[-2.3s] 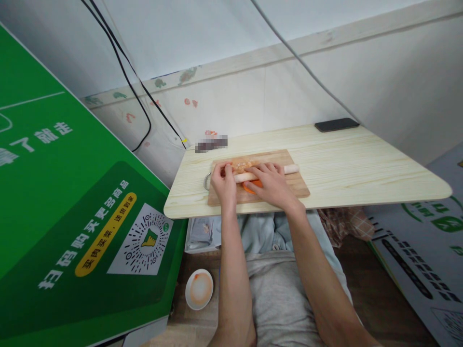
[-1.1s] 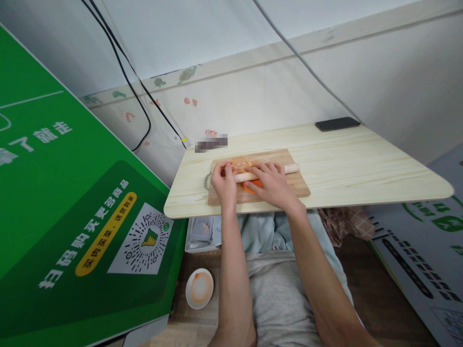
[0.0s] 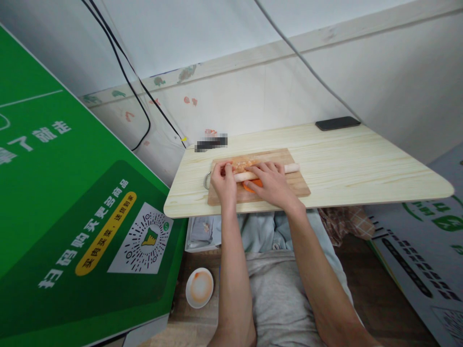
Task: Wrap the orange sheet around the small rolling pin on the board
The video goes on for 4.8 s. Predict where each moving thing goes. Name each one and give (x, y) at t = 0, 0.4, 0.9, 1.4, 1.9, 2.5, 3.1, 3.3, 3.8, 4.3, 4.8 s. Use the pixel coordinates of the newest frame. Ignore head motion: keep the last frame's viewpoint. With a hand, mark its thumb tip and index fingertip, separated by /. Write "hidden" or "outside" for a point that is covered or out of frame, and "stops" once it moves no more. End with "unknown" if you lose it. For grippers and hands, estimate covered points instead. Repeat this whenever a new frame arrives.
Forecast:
small wooden rolling pin: (265, 173) (265, 172) (265, 173) (265, 172) (265, 174) (265, 174) (264, 173) (265, 172) (283, 162) stops
left hand: (227, 164)/(231, 164) (227, 164)/(231, 163) (227, 164)/(232, 163) (228, 164)/(232, 163) (227, 164)/(231, 163) (228, 164)/(232, 163) (228, 164)/(232, 163) (228, 163)/(232, 163) (240, 163)/(241, 163) (261, 176)/(259, 169) (247, 167)/(244, 164)
right hand: (247, 180)/(244, 171) (246, 180)/(245, 171) (246, 181)/(245, 171) (246, 180)/(245, 171) (247, 183)/(244, 171) (247, 185)/(244, 171) (247, 179)/(243, 171) (252, 177)/(243, 171) (272, 162)/(265, 152) (269, 164)/(262, 157) (269, 165)/(262, 157)

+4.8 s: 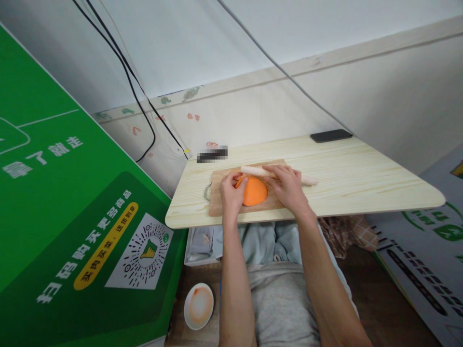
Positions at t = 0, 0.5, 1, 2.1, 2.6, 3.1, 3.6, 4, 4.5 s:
small wooden rolling pin: (278, 175) (278, 176) (275, 177) (267, 185) stops
left hand: (246, 178)/(244, 175) (239, 176)/(241, 176) (234, 175)/(239, 175) (233, 178)/(236, 176) stops
right hand: (267, 176)/(260, 168) (269, 175)/(261, 167) (265, 176)/(258, 168) (250, 183)/(246, 179) (249, 183)/(245, 178) (249, 190)/(245, 181) (247, 184)/(245, 179) (246, 189)/(244, 178) (248, 192)/(244, 179)

